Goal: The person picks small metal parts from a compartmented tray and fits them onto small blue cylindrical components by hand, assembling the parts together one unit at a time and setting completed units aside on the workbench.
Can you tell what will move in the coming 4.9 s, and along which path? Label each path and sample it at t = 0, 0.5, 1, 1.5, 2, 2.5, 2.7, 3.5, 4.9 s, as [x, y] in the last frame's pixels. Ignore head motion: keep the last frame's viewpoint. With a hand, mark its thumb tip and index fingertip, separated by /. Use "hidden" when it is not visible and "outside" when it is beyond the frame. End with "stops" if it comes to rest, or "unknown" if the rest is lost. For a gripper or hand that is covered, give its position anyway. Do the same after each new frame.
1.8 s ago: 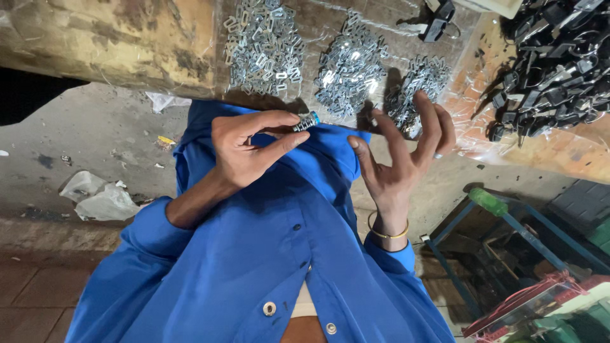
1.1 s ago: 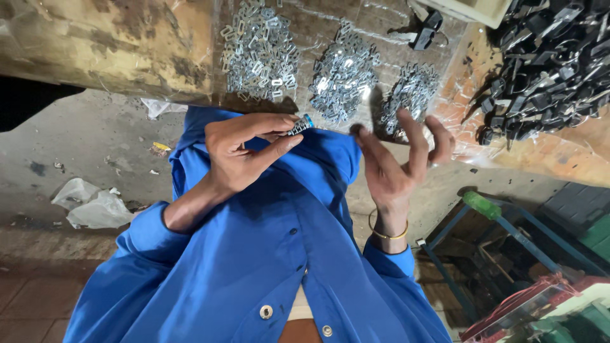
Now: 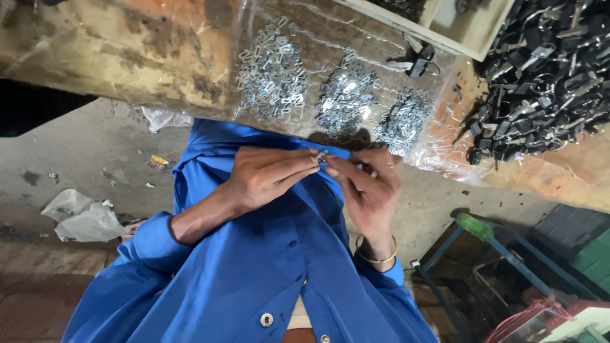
blue-tipped lock cylinder: [321, 157] [315, 150] [316, 152] [319, 153] [321, 156] [326, 170] [326, 171] [328, 181] [316, 143]
left hand: [312, 170]/[312, 158] [306, 160]/[305, 144] [311, 160]/[309, 145] [319, 158]/[318, 143] [313, 166]/[312, 150] [319, 179]/[321, 165] [319, 179]/[321, 166] [331, 186]/[333, 173] [313, 150]/[309, 135]
right hand: [335, 169]/[335, 159] [366, 165]/[376, 160] [319, 140]/[324, 130] [317, 141]/[312, 112] [335, 176]/[331, 171] [338, 171]/[334, 166] [339, 172]/[335, 166] [340, 180]/[332, 170] [350, 152]/[348, 141]

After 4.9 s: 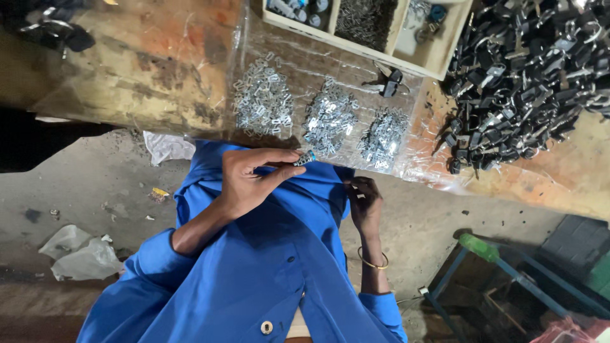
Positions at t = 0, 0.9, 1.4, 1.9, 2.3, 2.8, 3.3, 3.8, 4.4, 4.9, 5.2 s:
blue-tipped lock cylinder: [305, 159] [306, 158] [305, 158] [309, 156] [310, 154] [311, 156] [314, 168] [302, 155] [307, 152] [299, 155] [269, 146]
left hand: [303, 166]/[299, 151] [299, 168]/[295, 155] [299, 168]/[293, 154] [304, 164]/[300, 149] [304, 167]/[300, 152] [303, 169]/[301, 154] [308, 177]/[306, 164] [301, 164]/[297, 147] [301, 164]/[297, 148] [289, 168]/[287, 157] [267, 160]/[258, 146]
right hand: [340, 169]/[337, 159] [332, 179]/[330, 169] [341, 190]/[343, 174] [327, 189]/[324, 188] [327, 168]/[326, 160] [322, 166]/[338, 155] [332, 173]/[339, 164] [346, 170]/[351, 165] [319, 165]/[322, 161] [305, 165]/[307, 153] [290, 156]/[295, 139]

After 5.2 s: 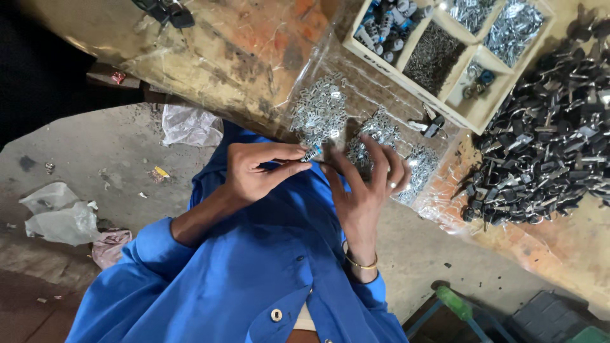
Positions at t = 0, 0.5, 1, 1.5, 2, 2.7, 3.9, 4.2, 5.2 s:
blue-tipped lock cylinder: [310, 154] [322, 159] [321, 159] [306, 153] [321, 157] [328, 166] [332, 167] [332, 165] [319, 173]
black-headed keys on a ring: [433, 126] [433, 126] [433, 126] [433, 126] [433, 126] [426, 127] [359, 177] [356, 176] [347, 182]
left hand: [304, 166]/[300, 152] [315, 170]/[314, 156] [308, 173]/[311, 162] [298, 165]/[295, 149] [308, 170]/[310, 157] [328, 174]/[334, 155] [329, 171]/[333, 158] [330, 170]/[335, 157] [314, 172]/[301, 163]
right hand: [325, 168]/[336, 154] [330, 169]/[335, 159] [322, 173]/[327, 167] [329, 167]/[333, 163] [322, 170]/[333, 160] [412, 134]/[432, 116] [351, 182]/[357, 169] [352, 179]/[361, 167] [340, 186]/[344, 179]

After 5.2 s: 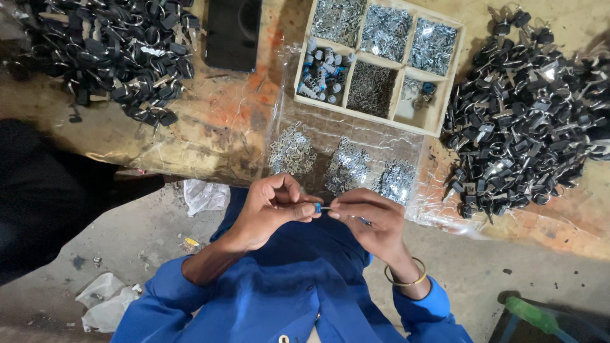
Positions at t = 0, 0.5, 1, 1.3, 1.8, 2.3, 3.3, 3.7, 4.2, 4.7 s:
blue-tipped lock cylinder: [313, 208] [312, 224] hidden hidden hidden hidden hidden hidden hidden hidden
black-headed keys on a ring: [339, 210] [331, 223] hidden hidden hidden hidden hidden hidden hidden hidden
left hand: [308, 208]/[294, 202] [311, 230]/[288, 219] [320, 188]/[315, 174] [301, 190]/[295, 178] [323, 221]/[316, 208] [340, 224]/[325, 217] [333, 219]/[322, 213] [311, 204]/[301, 201] [310, 154]/[300, 146] [277, 143]/[264, 133]
right hand: [334, 216]/[333, 208] [336, 241]/[327, 233] [399, 196]/[409, 166] [336, 235]/[343, 219] [373, 198]/[373, 188] [384, 191]/[388, 167] [397, 186]/[400, 168] [403, 188]/[407, 172] [442, 185]/[450, 172] [433, 193]/[440, 183]

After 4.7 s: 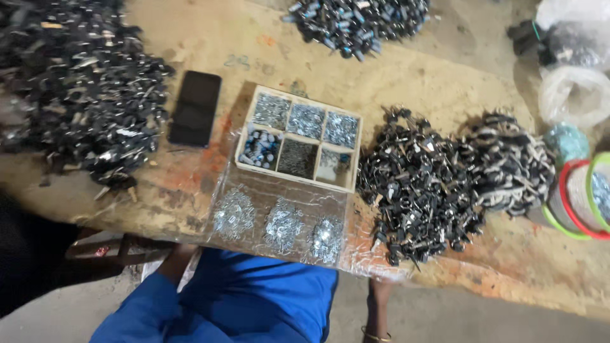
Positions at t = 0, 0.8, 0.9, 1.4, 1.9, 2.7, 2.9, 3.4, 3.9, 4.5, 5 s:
black-headed keys on a ring: hidden hidden hidden hidden [393, 211] [327, 194] [323, 195] [321, 189] stops
blue-tipped lock cylinder: hidden hidden hidden hidden hidden [264, 144] [278, 145] [285, 139] stops
left hand: [219, 209]/[209, 201] [233, 294]/[249, 262] [231, 309]/[251, 281] [230, 261]/[250, 241] [251, 170]/[259, 157] [270, 148]/[266, 143] [270, 148]/[274, 137] [279, 146]/[283, 135] [282, 146]/[286, 134] [284, 149]/[286, 137] [285, 151]/[285, 140]
right hand: [363, 251]/[368, 241] [372, 135]/[392, 106] [361, 149]/[383, 115] [393, 185]/[407, 165] [390, 206]/[396, 204] [323, 195]/[327, 186] [314, 183]/[317, 175] [299, 150]/[301, 143] [303, 143]/[306, 137] [301, 141]/[299, 136] [295, 142]/[292, 134]

